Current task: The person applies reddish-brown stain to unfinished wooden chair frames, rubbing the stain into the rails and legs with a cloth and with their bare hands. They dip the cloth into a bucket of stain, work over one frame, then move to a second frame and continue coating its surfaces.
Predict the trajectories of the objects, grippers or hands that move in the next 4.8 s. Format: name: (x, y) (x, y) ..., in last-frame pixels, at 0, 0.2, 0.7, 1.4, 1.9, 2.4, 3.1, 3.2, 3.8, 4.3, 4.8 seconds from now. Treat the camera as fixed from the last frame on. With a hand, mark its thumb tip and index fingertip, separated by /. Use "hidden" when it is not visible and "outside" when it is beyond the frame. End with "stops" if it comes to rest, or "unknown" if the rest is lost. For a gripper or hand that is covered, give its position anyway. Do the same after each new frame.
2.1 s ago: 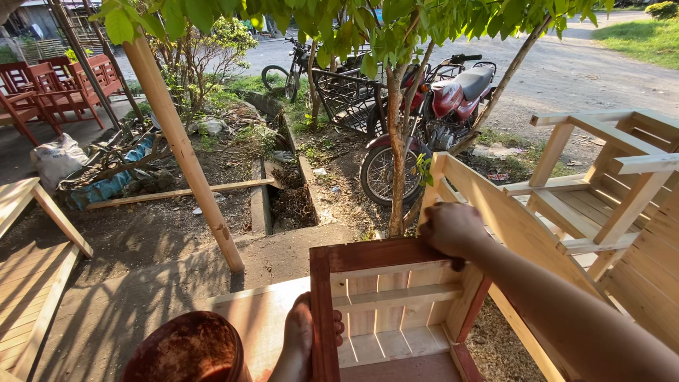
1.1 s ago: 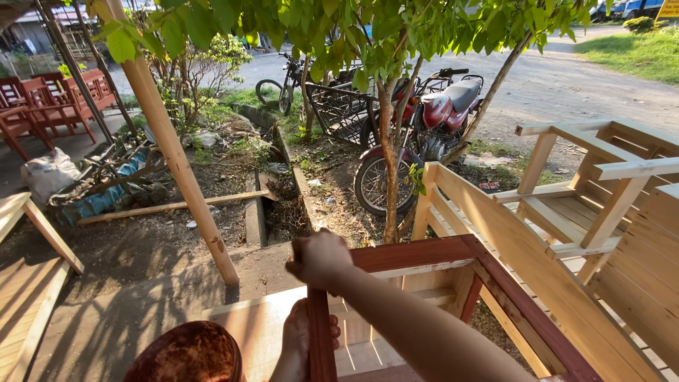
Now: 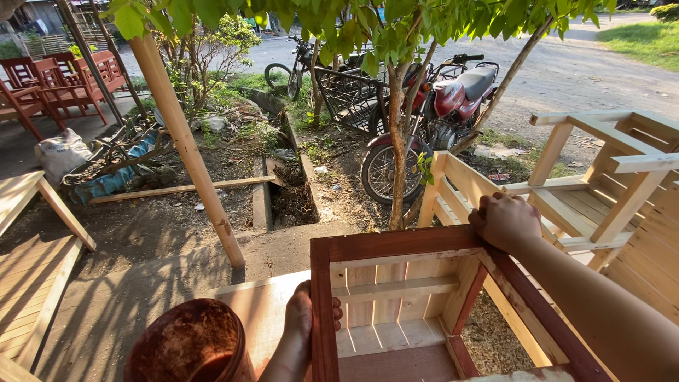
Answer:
stain-soaked reddish-brown cloth: (484, 215) (438, 215) (363, 257) (425, 246) (347, 263) (471, 237) (510, 315) (511, 313) (508, 290) (491, 257) (487, 272)
left hand: (305, 276)/(324, 282) (303, 279)/(326, 280) (316, 279)/(330, 282) (318, 279)/(334, 284) (317, 280)/(327, 284) (315, 276)/(326, 276) (314, 271)/(328, 276) (315, 277)/(328, 275) (321, 282)/(335, 286) (309, 281)/(331, 289) (312, 276)/(326, 282)
right hand: (471, 210)/(485, 215) (429, 198)/(441, 208) (378, 276)/(361, 276) (413, 281)/(396, 259) (350, 278)/(347, 274) (461, 266)/(454, 254) (516, 328)/(537, 317) (520, 327)/(541, 318) (481, 265)/(481, 260) (468, 232)/(466, 218) (468, 245)/(464, 235)

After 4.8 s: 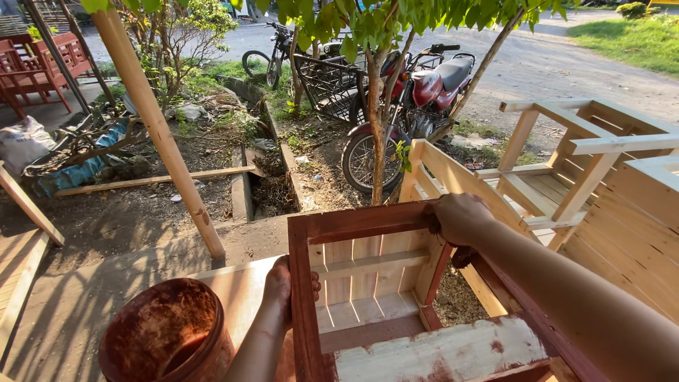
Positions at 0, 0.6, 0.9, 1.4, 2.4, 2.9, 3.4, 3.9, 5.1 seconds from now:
stain-soaked reddish-brown cloth: (459, 251) (495, 242) (494, 281) (439, 261) (339, 305) outside outside (291, 318) (376, 167)
left hand: (292, 257)/(305, 263) (297, 262)/(309, 260) (301, 260)/(314, 261) (293, 257)/(315, 263) (286, 236)/(307, 245) (306, 295)/(314, 288) (321, 365)/(323, 355) (304, 312)/(306, 301) (298, 157)/(289, 146)
right hand: (441, 225)/(437, 216) (478, 278)/(469, 272) (526, 283)/(507, 289) (439, 257)/(430, 249) (327, 274)/(324, 278) (364, 231)/(360, 233) (404, 280)/(399, 279) (406, 273)/(402, 273) (410, 109)/(393, 109)

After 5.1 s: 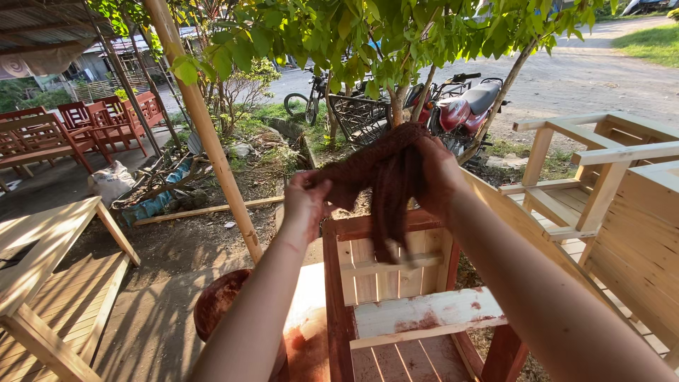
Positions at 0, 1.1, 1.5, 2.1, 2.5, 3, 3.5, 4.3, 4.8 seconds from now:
stain-soaked reddish-brown cloth: (386, 180) (354, 266) (355, 256) (365, 272) (377, 284) (374, 269) (360, 293) (361, 310) (358, 312)
left hand: (331, 178)/(324, 171) (327, 251)/(332, 253) (342, 267)/(337, 256) (336, 268)/(336, 257) (345, 271)/(344, 258) (338, 269)/(338, 260) (336, 275)/(338, 265) (326, 269)/(323, 258) (325, 269)/(324, 258)
right hand: (411, 137)/(399, 138) (351, 245)/(336, 264) (354, 242)/(347, 252) (350, 236)/(340, 258) (350, 235)/(344, 257) (369, 228)/(361, 241) (340, 254)/(336, 271) (337, 293)/(356, 316) (349, 312)/(356, 320)

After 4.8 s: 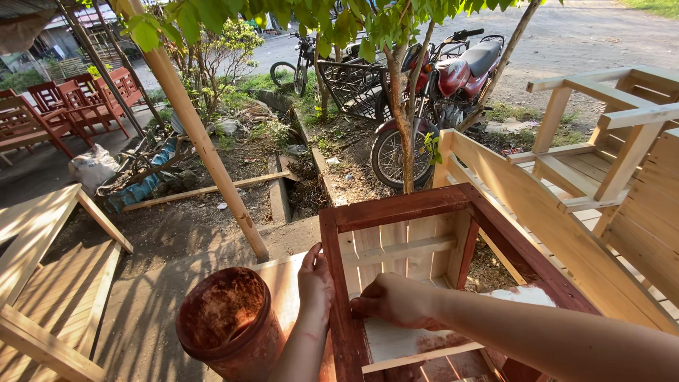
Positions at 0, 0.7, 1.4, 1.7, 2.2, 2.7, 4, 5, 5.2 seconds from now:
stain-soaked reddish-brown cloth: (363, 309) (364, 305) (365, 286) (376, 304) (381, 304) (486, 347) (456, 305) (436, 263) (438, 257)
left hand: (323, 256)/(322, 243) (322, 255)/(322, 245) (332, 262)/(333, 246) (332, 253)/(332, 243) (325, 251)/(325, 242) (317, 253)/(316, 242) (464, 224)/(463, 252) (432, 189)/(432, 203) (429, 181)/(426, 194)
right hand: (353, 307)/(361, 313) (337, 263)/(334, 288) (334, 234)/(330, 248) (347, 288)/(342, 297) (365, 311)/(366, 307) (481, 291)/(473, 284) (509, 192)/(480, 202) (562, 216)/(522, 230) (554, 208)/(516, 226)

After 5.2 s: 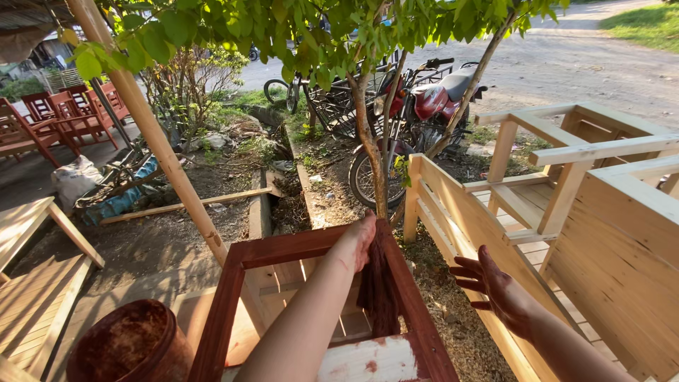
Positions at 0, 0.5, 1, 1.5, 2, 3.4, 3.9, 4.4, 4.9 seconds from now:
stain-soaked reddish-brown cloth: (379, 289) (376, 300) (388, 314) (396, 352) (394, 307) (291, 351) (324, 297) (349, 307) (310, 345)
left hand: (371, 212)/(373, 223) (375, 228)/(377, 243) (408, 254)/(404, 271) (421, 287)/(419, 304) (415, 262)/(404, 290) (304, 273)/(302, 293) (316, 239)/(331, 257) (263, 267)/(282, 267) (268, 317)/(296, 319)
right hand: (481, 245)/(455, 259) (469, 236)/(441, 248) (453, 241)/(422, 254) (468, 242)/(432, 255) (490, 245)/(450, 257) (401, 285)/(387, 260) (343, 301)/(329, 260) (349, 290)/(346, 283) (274, 334)/(293, 301)

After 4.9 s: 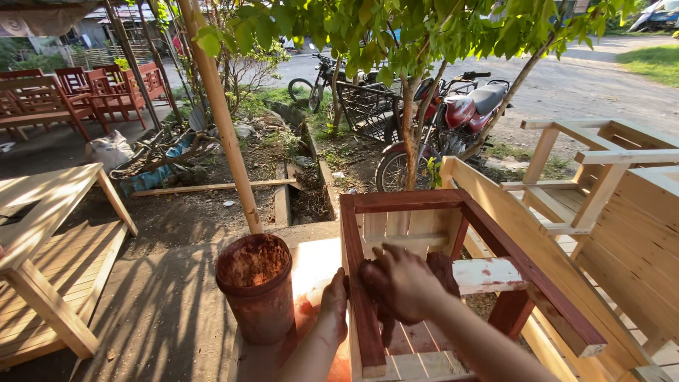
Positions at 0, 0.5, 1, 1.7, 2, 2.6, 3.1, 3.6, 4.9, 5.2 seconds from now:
stain-soaked reddish-brown cloth: (395, 284) (419, 284) (490, 286) (435, 283) (464, 284) (425, 261) (421, 286) (479, 276) (476, 259) (438, 286)
left hand: (340, 270)/(362, 276) (337, 265)/(360, 275) (340, 265)/(360, 274) (342, 263)/(367, 267) (341, 268)/(361, 277) (343, 253)/(323, 236) (341, 254)/(323, 235) (346, 252)/(326, 236) (346, 247)/(329, 236) (344, 251)/(328, 244)
right hand: (368, 271)/(377, 251) (411, 275)/(411, 253) (461, 276)/(457, 251) (380, 307)/(372, 276) (443, 300)/(432, 274) (423, 267)/(414, 266) (426, 308)/(397, 270) (497, 286)/(473, 252) (494, 209)/(505, 201) (411, 267)/(410, 250)

